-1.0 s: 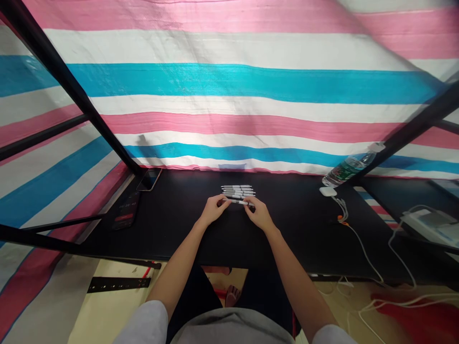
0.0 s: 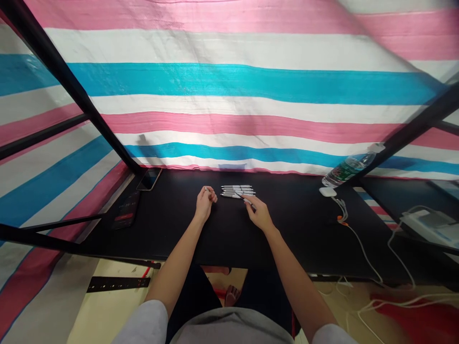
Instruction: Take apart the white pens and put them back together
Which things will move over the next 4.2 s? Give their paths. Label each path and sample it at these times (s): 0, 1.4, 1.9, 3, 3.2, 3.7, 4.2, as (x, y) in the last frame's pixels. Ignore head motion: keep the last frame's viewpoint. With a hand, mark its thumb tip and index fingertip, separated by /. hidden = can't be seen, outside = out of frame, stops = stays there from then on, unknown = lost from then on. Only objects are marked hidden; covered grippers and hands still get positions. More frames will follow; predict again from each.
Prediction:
white pen with grey grip: (245, 200) (255, 199) (254, 199) (254, 196) (254, 197) (252, 202) (248, 205)
left hand: (214, 190)/(212, 191) (217, 188)/(217, 192) (219, 188)/(218, 192) (220, 189)/(220, 193) (221, 189)/(220, 194) (225, 193)/(223, 198) (231, 197)/(233, 199)
right hand: (247, 202)/(240, 196) (258, 192)/(253, 190) (252, 196)/(253, 190) (252, 198)/(250, 195) (251, 198)/(249, 194) (250, 199)/(248, 197) (237, 210)/(235, 206)

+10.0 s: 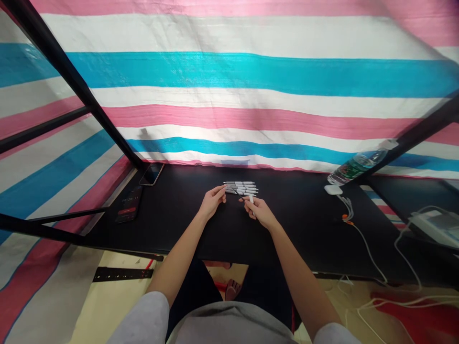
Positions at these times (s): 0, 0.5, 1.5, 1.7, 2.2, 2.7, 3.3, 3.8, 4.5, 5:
white pen with grey grip: (252, 200) (252, 201) (246, 202) (248, 197) (241, 201) (239, 201) (239, 200) (241, 197) stops
left hand: (226, 189)/(228, 186) (224, 188)/(223, 187) (237, 200)/(238, 199) (230, 192)/(230, 192) (234, 197)/(234, 196) (237, 202)/(238, 199) (236, 200)/(232, 198) (232, 194)/(233, 196) (229, 190)/(229, 193) (229, 190)/(229, 192)
right hand: (244, 200)/(239, 201) (243, 202)/(239, 203) (241, 204)/(240, 199) (244, 199)/(243, 197) (241, 204)/(236, 202) (242, 201)/(242, 201) (245, 199)/(244, 198) (246, 198)/(245, 196) (251, 194)/(251, 194) (252, 193)/(252, 194)

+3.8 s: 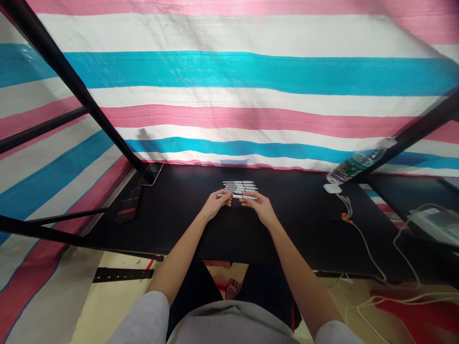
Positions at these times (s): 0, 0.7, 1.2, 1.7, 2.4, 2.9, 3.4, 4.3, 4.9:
white pen with grey grip: (240, 197) (242, 194) (242, 194) (242, 194) (242, 193) (242, 193) (243, 193) (243, 194) (259, 198)
right hand: (245, 197)/(244, 195) (251, 193)/(250, 193) (251, 193)/(251, 193) (252, 193)/(251, 193) (253, 192)/(252, 192) (253, 192)/(253, 192) (252, 192)/(252, 192) (253, 192)/(253, 193) (271, 186)/(270, 191)

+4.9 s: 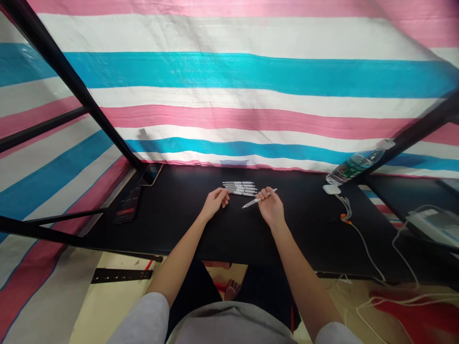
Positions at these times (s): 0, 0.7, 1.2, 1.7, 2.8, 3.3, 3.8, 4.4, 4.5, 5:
white pen with grey grip: (258, 199) (261, 199) (249, 203) (240, 200) (238, 209) stops
left hand: (228, 189)/(230, 194) (229, 190)/(231, 195) (230, 191)/(231, 196) (235, 202)/(235, 200) (228, 194)/(229, 196) (224, 197)/(227, 195) (226, 190)/(227, 192) stops
right hand: (271, 186)/(270, 192) (280, 186)/(273, 196) (260, 189)/(254, 193) (245, 199)/(246, 199) (253, 198)/(251, 200) (258, 198)/(254, 194) (257, 191)/(255, 192) stops

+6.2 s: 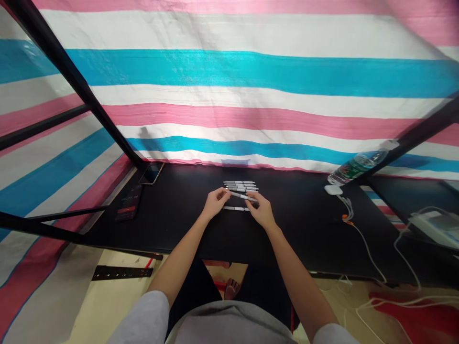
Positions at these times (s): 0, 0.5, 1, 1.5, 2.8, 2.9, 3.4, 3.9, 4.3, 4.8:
white pen with grey grip: (242, 196) (242, 198) (242, 198) (242, 199) (249, 198) (249, 197) (247, 202) (254, 198) (259, 194) (264, 193)
left hand: (231, 193)/(232, 194) (235, 197)/(235, 195) (234, 197)/(235, 195) (234, 196)/(232, 199) (214, 185)/(215, 186) (214, 186)/(215, 187) (232, 194)/(232, 194) (223, 186)/(222, 188) stops
right hand: (247, 200)/(245, 195) (247, 200)/(243, 199) (246, 200)/(242, 200) (246, 200)/(243, 200) (249, 199)/(241, 194) (249, 199)/(241, 193) (247, 202)/(237, 194) (251, 198)/(249, 192) (257, 193)/(254, 188) (267, 188)/(261, 187)

